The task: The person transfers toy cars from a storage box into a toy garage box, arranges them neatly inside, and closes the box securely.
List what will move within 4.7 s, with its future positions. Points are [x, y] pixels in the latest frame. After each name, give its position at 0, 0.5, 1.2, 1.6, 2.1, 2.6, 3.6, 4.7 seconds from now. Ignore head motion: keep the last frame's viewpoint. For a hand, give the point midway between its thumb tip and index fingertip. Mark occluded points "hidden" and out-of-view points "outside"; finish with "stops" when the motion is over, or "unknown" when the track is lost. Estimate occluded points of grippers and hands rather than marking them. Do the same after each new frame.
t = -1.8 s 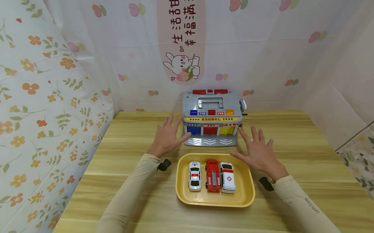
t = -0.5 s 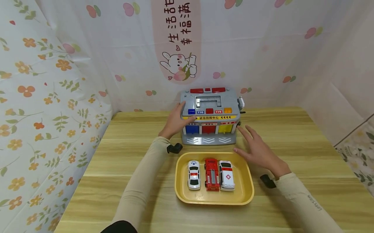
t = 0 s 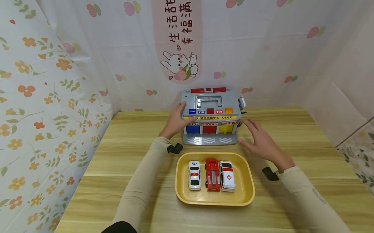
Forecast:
right hand: [242, 130] [241, 119] [232, 111] [232, 110] [232, 111] [231, 111] [234, 110] [234, 124]

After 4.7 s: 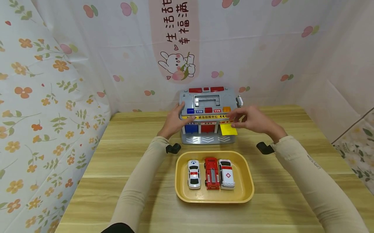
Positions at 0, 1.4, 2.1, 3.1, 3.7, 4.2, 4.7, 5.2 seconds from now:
right hand: [232, 123] [233, 145] [231, 157] [230, 174] [228, 179] [225, 185] [226, 183] [228, 181]

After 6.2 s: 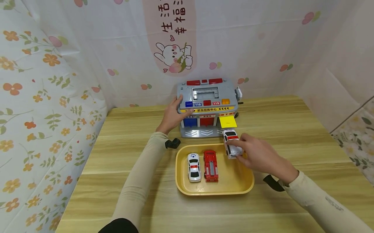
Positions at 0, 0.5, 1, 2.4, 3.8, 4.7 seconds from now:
white toy ambulance: [232, 144] [233, 140] [232, 141] [239, 137] [231, 134] [224, 131]
right hand: [234, 151] [233, 146] [233, 140] [244, 129] [235, 126] [232, 127]

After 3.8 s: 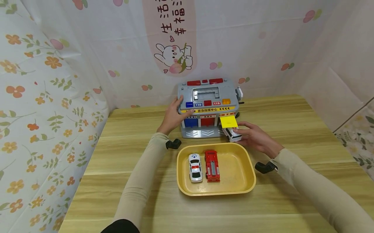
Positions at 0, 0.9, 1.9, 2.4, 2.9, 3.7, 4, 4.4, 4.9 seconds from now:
right hand: [236, 126] [233, 127] [230, 130] [230, 130] [239, 122] [234, 112] [231, 111] [229, 112] [226, 113]

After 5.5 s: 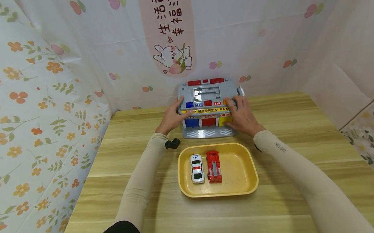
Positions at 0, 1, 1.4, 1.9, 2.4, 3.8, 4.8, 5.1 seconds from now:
right hand: [227, 111] [228, 110] [224, 106] [213, 111] [213, 109] [213, 109] [214, 111] [214, 115]

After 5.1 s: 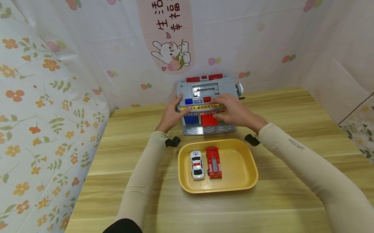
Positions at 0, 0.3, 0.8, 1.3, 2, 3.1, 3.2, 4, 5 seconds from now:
red toy fire truck: [214, 162] [214, 162] [214, 162] [214, 162] [214, 162] [214, 164] [214, 164] [215, 159] [216, 143]
right hand: [214, 111] [213, 117] [209, 137] [212, 150] [216, 166] [216, 171] [216, 172] [218, 169] [217, 152]

